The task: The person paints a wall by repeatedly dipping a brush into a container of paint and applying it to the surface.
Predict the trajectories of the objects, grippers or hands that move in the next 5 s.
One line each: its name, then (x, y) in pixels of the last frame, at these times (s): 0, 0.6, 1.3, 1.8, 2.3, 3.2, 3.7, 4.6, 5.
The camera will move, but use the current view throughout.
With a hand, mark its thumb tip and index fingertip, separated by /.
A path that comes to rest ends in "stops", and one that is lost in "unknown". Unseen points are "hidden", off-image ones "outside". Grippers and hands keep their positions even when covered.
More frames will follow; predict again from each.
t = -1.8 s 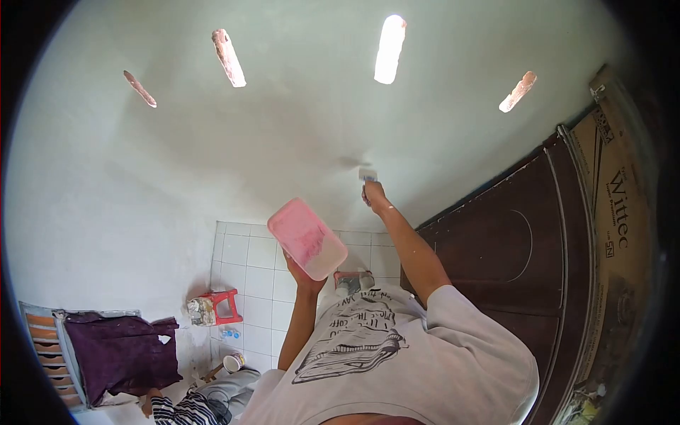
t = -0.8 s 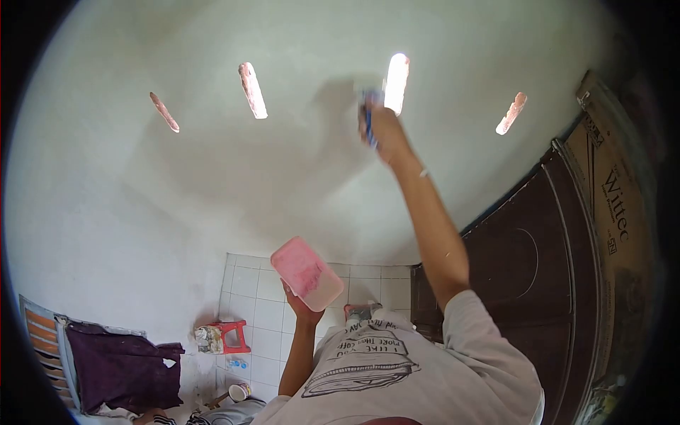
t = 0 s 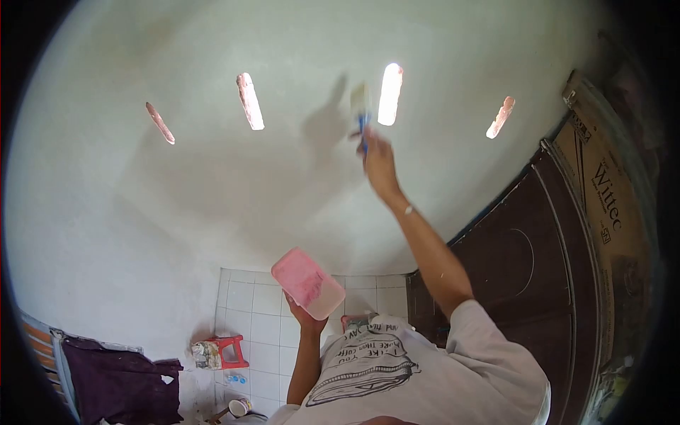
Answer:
pink plastic paint container: (308, 284) (316, 280) (319, 279) (319, 277) (318, 277) (313, 279) (317, 280) (323, 279) (327, 275)
paintbrush with blue handle: (362, 116) (355, 200) (366, 197) (378, 72) (366, 116) (368, 59) (358, 139) (376, 44) (364, 182)
left hand: (286, 287)/(300, 271) (293, 285)/(309, 269) (297, 280)/(314, 267) (297, 279)/(315, 266) (297, 278)/(316, 267) (293, 281)/(310, 268) (298, 283)/(316, 270) (302, 282)/(320, 268) (305, 276)/(322, 264)
right hand: (366, 128)/(354, 140) (354, 193)/(352, 204) (366, 200)/(365, 206) (382, 91)/(388, 65) (371, 125)/(371, 118) (378, 83)/(377, 63) (361, 142)/(363, 135) (382, 65)/(385, 48) (367, 186)/(365, 180)

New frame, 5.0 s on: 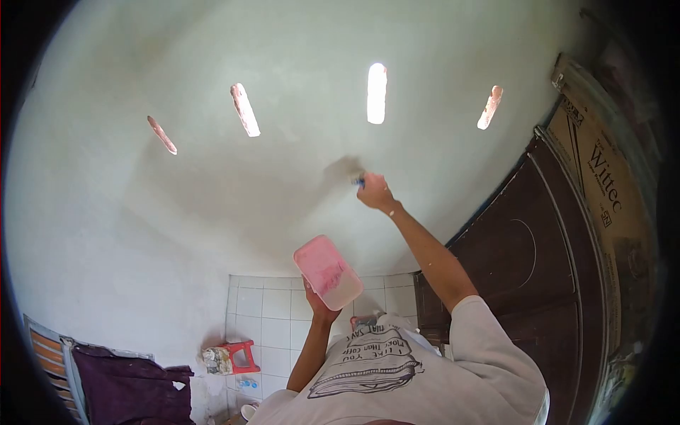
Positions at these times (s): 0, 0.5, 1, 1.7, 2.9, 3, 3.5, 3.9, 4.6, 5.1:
pink plastic paint container: (327, 273) (326, 271) (327, 270) (326, 271) (321, 272) (324, 274) (354, 252) (364, 242) (386, 227) (409, 233)
paintbrush with blue handle: (360, 181) (358, 126) (358, 44) (361, 38) (364, 191) (381, 155) (411, 209) (467, 113) (446, 230) (432, 250)
left hand: (306, 275)/(323, 262) (304, 273)/(321, 260) (303, 274)/(321, 259) (304, 273)/(321, 260) (299, 272)/(315, 260) (303, 272)/(319, 260) (331, 248)/(348, 238) (342, 239)/(356, 231) (367, 228)/(392, 222) (376, 230)/(406, 226)
right hand: (363, 184)/(361, 179) (362, 150)/(361, 130) (365, 70)/(365, 56) (363, 55)/(361, 43) (365, 198)/(365, 187) (381, 166)/(382, 153) (410, 206)/(411, 197) (467, 122)/(470, 109) (457, 246)/(454, 228) (445, 257)/(439, 252)

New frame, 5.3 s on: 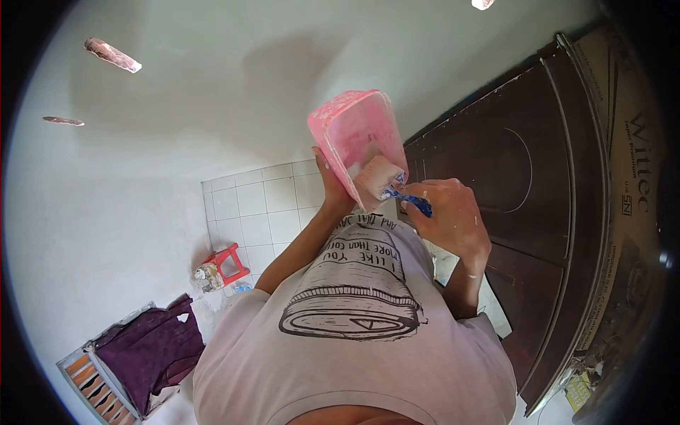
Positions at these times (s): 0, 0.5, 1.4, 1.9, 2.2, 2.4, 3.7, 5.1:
pink plastic paint container: (359, 147) (365, 156) (313, 180) (281, 194) (260, 199) (258, 202) (258, 196) (233, 201)
paintbrush with blue handle: (392, 188) (409, 193) (383, 190) (368, 148) (304, 125) (279, 114) (183, 16) (272, 111)
left hand: (307, 147)/(354, 131) (316, 151)/(349, 131) (291, 191)/(309, 166) (260, 206)/(273, 183) (237, 215)/(251, 188) (235, 220)/(250, 193) (236, 211)/(257, 187) (214, 217)/(226, 193)
right hand: (411, 205)/(404, 192) (427, 208)/(421, 192) (400, 202)/(387, 194) (372, 159)/(364, 154) (314, 137)/(311, 129) (285, 126)/(285, 115) (173, 23)/(182, 25) (262, 99)/(260, 108)

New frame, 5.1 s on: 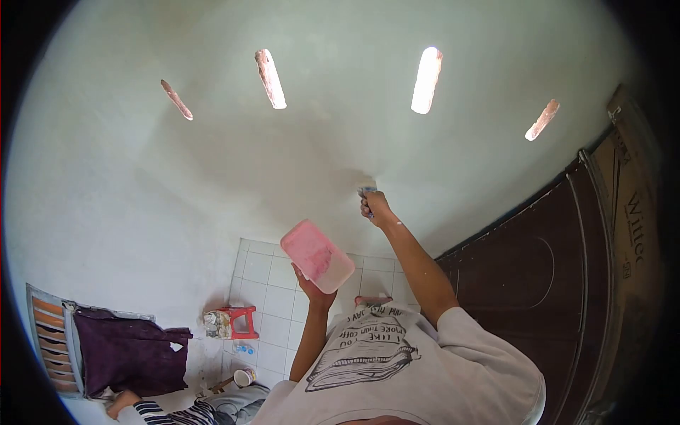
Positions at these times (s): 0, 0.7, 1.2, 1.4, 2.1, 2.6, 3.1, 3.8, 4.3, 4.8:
paintbrush with blue handle: (367, 194) (371, 189) (368, 167) (369, 173) (372, 143) (376, 186) (374, 182) (365, 185) (369, 195) (365, 181)
right hand: (362, 182)/(358, 189) (366, 181)/(361, 192) (364, 172)/(361, 184) (363, 168)/(359, 176) (367, 135)/(363, 149) (370, 182)/(367, 190) (368, 180)/(366, 186) (360, 174)/(356, 183) (364, 181)/(361, 194) (361, 181)/(359, 194)

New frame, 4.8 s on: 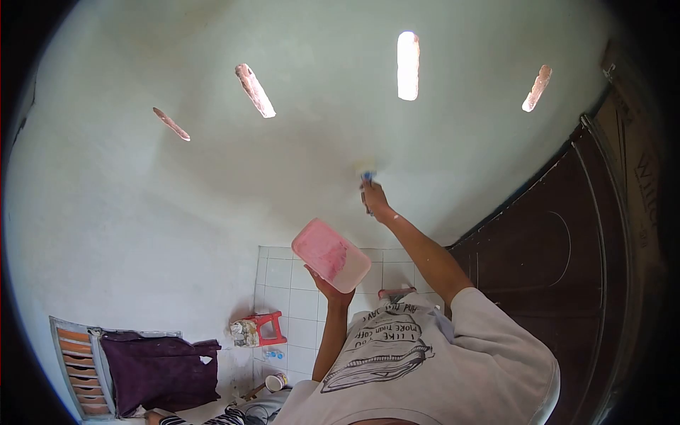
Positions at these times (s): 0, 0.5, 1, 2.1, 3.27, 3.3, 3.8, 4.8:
pink plastic paint container: (331, 256) (333, 248) (332, 242) (387, 239) (376, 244) (373, 244) (332, 259) (335, 255)
paintbrush with blue handle: (367, 176) (360, 134) (355, 128) (416, 262) (415, 258) (415, 258) (392, 213) (350, 140)
left hand: (305, 264)/(323, 244) (310, 255)/(327, 236) (309, 251)/(326, 232) (354, 239)/(384, 227) (343, 243)/(369, 230) (341, 244)/(367, 230) (304, 268)/(322, 250) (309, 265)/(326, 249)
right hand: (363, 176)/(363, 190) (357, 139)/(353, 157) (353, 135)/(349, 153) (434, 274)/(431, 264) (428, 270)/(419, 273) (427, 269)/(418, 273) (402, 220)/(390, 227) (349, 153)/(346, 169)

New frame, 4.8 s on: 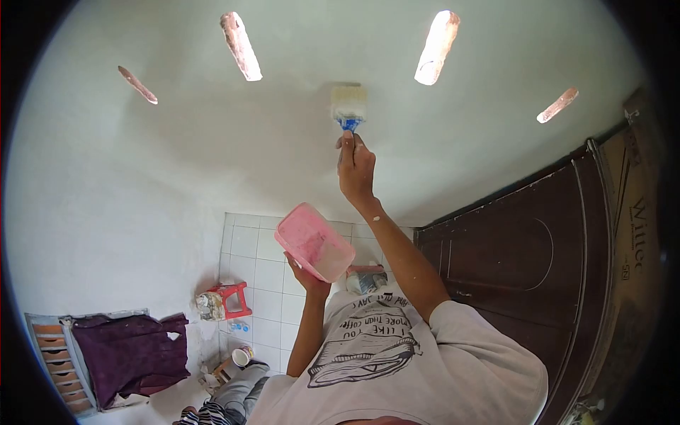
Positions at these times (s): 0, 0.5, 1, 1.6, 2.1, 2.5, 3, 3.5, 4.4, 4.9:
pink plastic paint container: (314, 242) (318, 239) (305, 244) (311, 245) (313, 246) (334, 240) (349, 246) (359, 239) (354, 269) (357, 274)
paintbrush with blue handle: (348, 118) (354, 117) (353, 140) (359, 129) (359, 172) (362, 169) (366, 166) (402, 215) (425, 239) (427, 236)
left hand: (286, 252)/(304, 233) (288, 245)/(308, 226) (279, 250)/(295, 230) (287, 248)/(305, 229) (289, 250)/(312, 231) (308, 244)/(329, 225) (322, 246)/(350, 228) (331, 240)/(358, 227) (333, 267)/(358, 257) (333, 275)/(357, 264)
right hand: (347, 133)/(338, 150) (354, 133)/(345, 151) (346, 145)/(341, 162) (353, 136)/(343, 151) (357, 176)/(354, 195) (361, 170)/(359, 184) (367, 172)/(368, 176) (402, 219)/(400, 233) (428, 245)/(419, 256) (429, 244)/(423, 255)

